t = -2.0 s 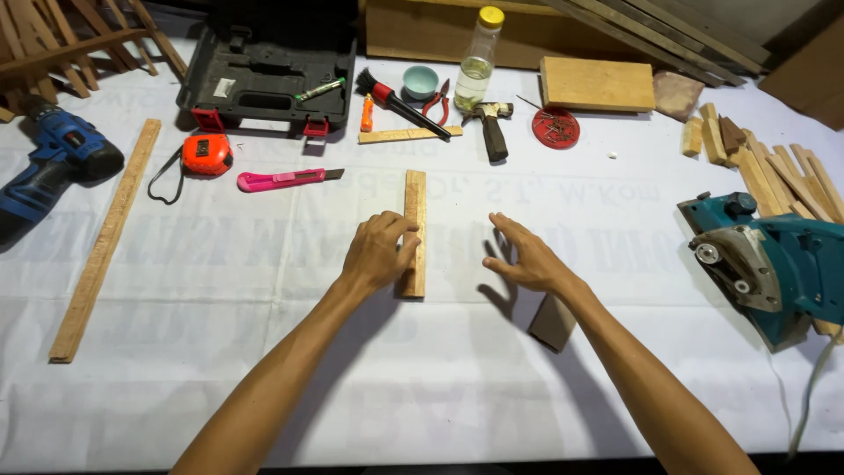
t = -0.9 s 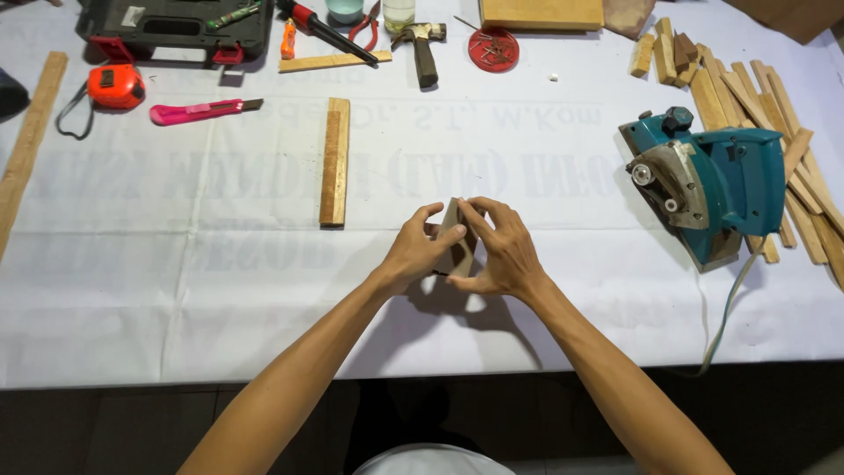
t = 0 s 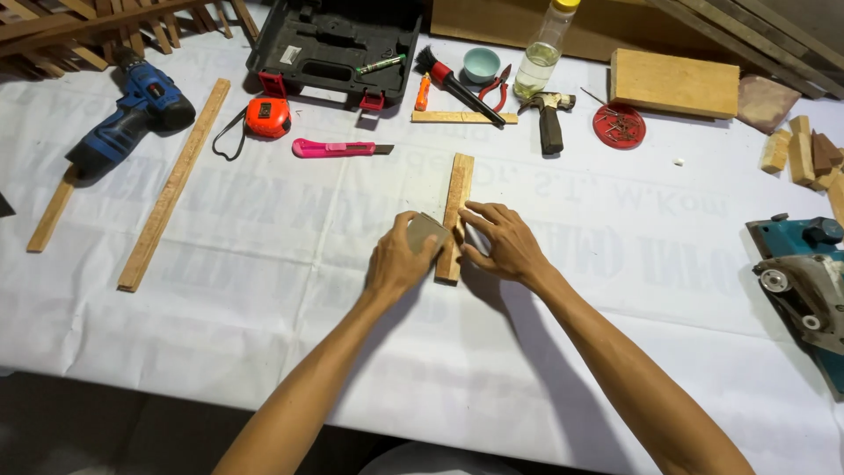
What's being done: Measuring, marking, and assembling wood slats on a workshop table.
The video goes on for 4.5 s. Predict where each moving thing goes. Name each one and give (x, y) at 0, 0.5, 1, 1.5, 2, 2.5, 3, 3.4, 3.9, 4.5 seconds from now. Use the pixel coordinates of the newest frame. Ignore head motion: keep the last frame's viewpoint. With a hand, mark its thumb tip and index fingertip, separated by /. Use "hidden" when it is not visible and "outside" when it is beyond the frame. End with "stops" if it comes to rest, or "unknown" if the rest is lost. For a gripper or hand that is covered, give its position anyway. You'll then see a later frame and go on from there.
folded grey-brown sandpaper: (423, 235) (439, 197) (444, 176) (446, 165) (439, 204) (444, 174) (441, 197) (432, 246) (438, 173) (433, 217)
thin yellowish wood slat: (452, 222) (446, 216) (447, 203) (449, 215) (448, 219) (447, 213) (446, 216) (443, 227) (443, 221) (442, 228)
left hand: (432, 238)/(412, 213) (448, 207)/(435, 181) (456, 185)/(452, 175) (453, 178)/(449, 164) (448, 220)/(445, 207) (450, 186)/(446, 171) (451, 212)/(448, 199) (439, 265)/(437, 247) (445, 188)/(440, 174) (439, 232)/(436, 216)
right hand: (466, 247)/(461, 209) (435, 244)/(456, 184) (433, 252)/(445, 206) (440, 252)/(451, 228) (439, 261)/(457, 199) (437, 258)/(464, 187) (437, 263)/(460, 183) (452, 234)/(449, 206) (440, 263)/(461, 179) (440, 264)/(453, 192)

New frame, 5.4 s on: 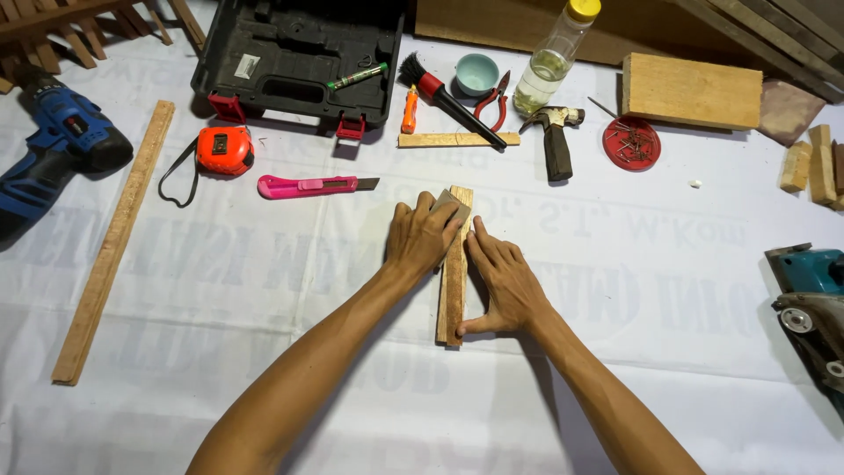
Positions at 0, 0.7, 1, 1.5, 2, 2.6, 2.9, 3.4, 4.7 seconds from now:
folded grey-brown sandpaper: (450, 210) (442, 250) (481, 258) (628, 315) (681, 356) (678, 368) (689, 377) stops
thin yellowish wood slat: (454, 277) (457, 282) (477, 298) (477, 298) (477, 298) (477, 298) (477, 298) (488, 307) (502, 279)
left hand: (459, 222)/(454, 206) (435, 248)/(448, 233) (480, 263)/(489, 226) (655, 323)/(640, 292) (710, 380)/(718, 365) (706, 424)/(726, 395) (645, 409)/(646, 391) (498, 353)/(491, 336) (503, 295)/(511, 283)
right hand: (454, 338)/(473, 233) (460, 322)/(477, 240) (501, 336)/(520, 253) (647, 391)/(690, 353) (695, 420)/(735, 391) (715, 432)/(747, 380) (690, 402)/(710, 355) (531, 348)/(527, 300) (516, 309)/(531, 252)

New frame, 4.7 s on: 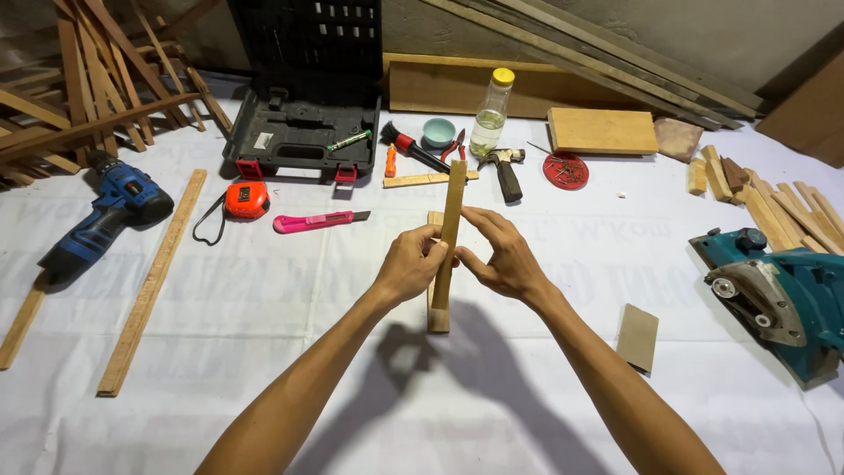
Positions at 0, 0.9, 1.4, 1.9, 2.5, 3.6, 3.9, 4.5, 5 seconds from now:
thin yellowish wood slat: (448, 240) (447, 231) (469, 286) (311, 301) (189, 283) (210, 275) stops
left hand: (446, 242)/(454, 239) (432, 244)/(438, 241) (465, 308)/(457, 297) (297, 332)/(290, 320) (177, 290)/(167, 271) (193, 265)/(182, 281) (250, 246)/(243, 210) (487, 294)/(500, 272) (749, 386)/(761, 369)
right hand: (457, 252)/(461, 206) (470, 232)/(501, 185) (507, 288)/(504, 272) (332, 288)/(320, 268) (197, 286)/(185, 255) (229, 269)/(216, 231) (296, 249)/(296, 222) (535, 319)/(551, 289) (834, 422)/outside

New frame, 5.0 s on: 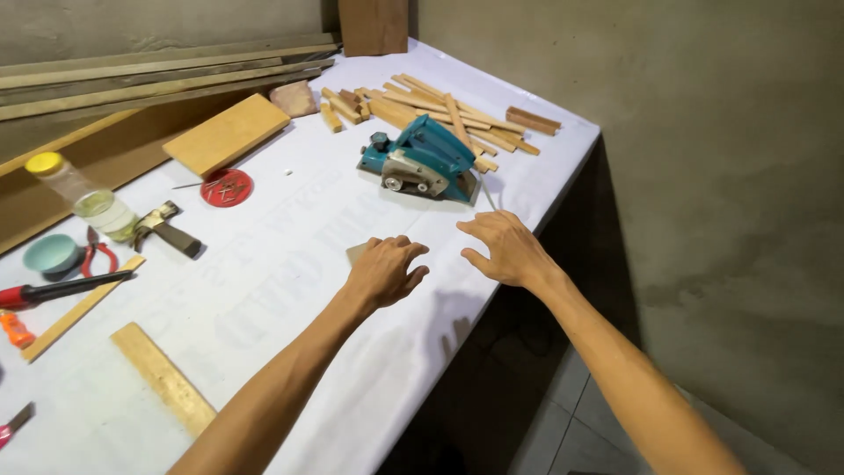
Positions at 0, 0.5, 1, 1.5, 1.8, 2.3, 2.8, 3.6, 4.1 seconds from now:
thin light-brown wood slat: (456, 121) (456, 121) (456, 121) (456, 121) (456, 121) (471, 129) (502, 49) (442, 125) (374, 217)
left hand: (423, 271)/(423, 252) (487, 181)/(482, 170) (500, 100)/(495, 92) (484, 85)/(470, 85) (472, 99)/(463, 99) (490, 110)/(476, 111) (529, 35)/(524, 42) (487, 108)/(482, 108) (424, 234)/(410, 240)
right hand: (465, 255)/(462, 226) (538, 180)/(532, 157) (550, 102)/(541, 89) (519, 70)/(509, 60) (504, 75)/(487, 75) (492, 93)/(478, 91) (536, 16)/outside (479, 96)/(464, 63) (413, 201)/(399, 140)

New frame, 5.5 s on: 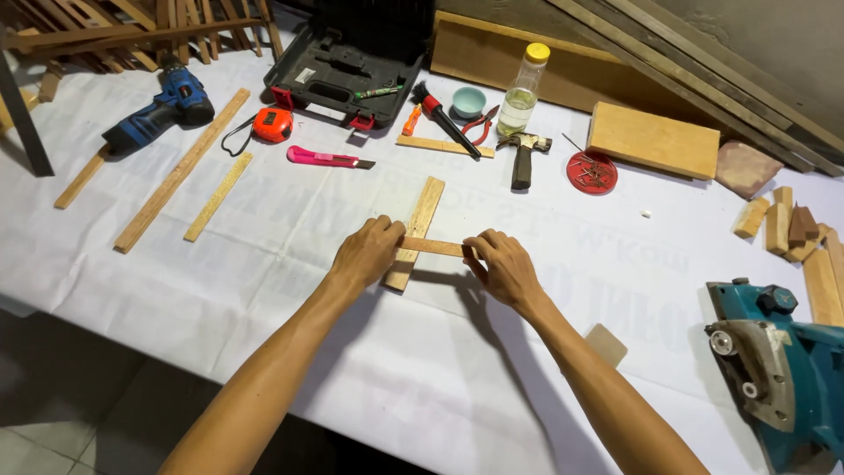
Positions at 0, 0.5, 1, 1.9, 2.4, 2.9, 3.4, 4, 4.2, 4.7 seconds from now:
thin light-brown wood slat: (439, 248) (431, 228) (435, 231) (434, 235) (434, 235) (434, 235) (434, 235) (449, 233) stops
pink utility knife: (328, 158) (328, 158) (328, 158) (328, 158) (328, 158) (328, 174) (367, 208) (382, 237) (387, 232) (392, 231)
left hand: (392, 243)/(395, 241) (386, 213)/(387, 216) (391, 216)/(391, 215) (303, 197)/(306, 161) (297, 156)/(296, 134) (295, 154)/(291, 146) (329, 193)/(332, 194) (356, 215)/(363, 204) (356, 219)/(361, 189) (361, 218)/(367, 188)
right hand: (467, 258)/(468, 247) (453, 243)/(459, 239) (452, 245)/(456, 241) (343, 204)/(340, 169) (302, 171)/(315, 133) (306, 171)/(312, 135) (368, 217)/(370, 168) (380, 201)/(386, 198) stops

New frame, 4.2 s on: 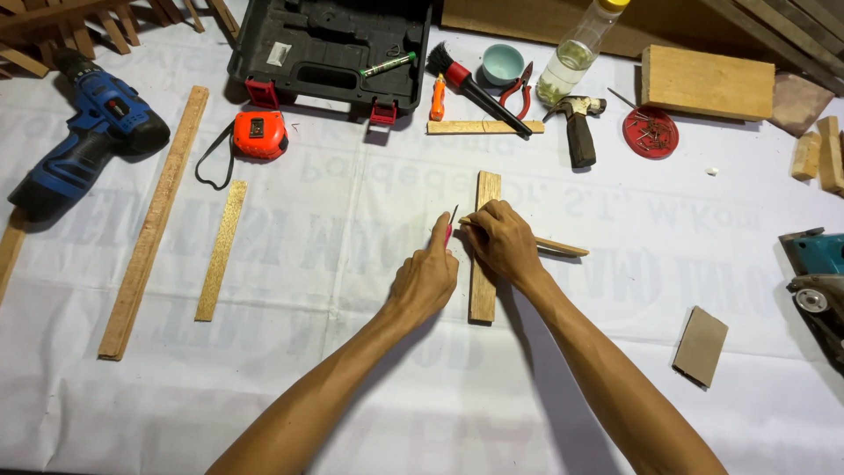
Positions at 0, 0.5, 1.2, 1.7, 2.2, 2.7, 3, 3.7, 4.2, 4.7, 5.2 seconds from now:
pink utility knife: (444, 243) (452, 241) (455, 238) (450, 239) (453, 239) (450, 243) (454, 232) (457, 238) (451, 239) (455, 233) (408, 250)
left hand: (448, 258)/(437, 216) (455, 256)/(447, 215) (457, 254)/(448, 216) (453, 256)/(445, 217) (454, 261)/(445, 219) (452, 264)/(444, 225) (456, 254)/(446, 219) (458, 260)/(449, 220) (451, 258)/(444, 222) (453, 254)/(448, 223) (423, 253)/(413, 225)

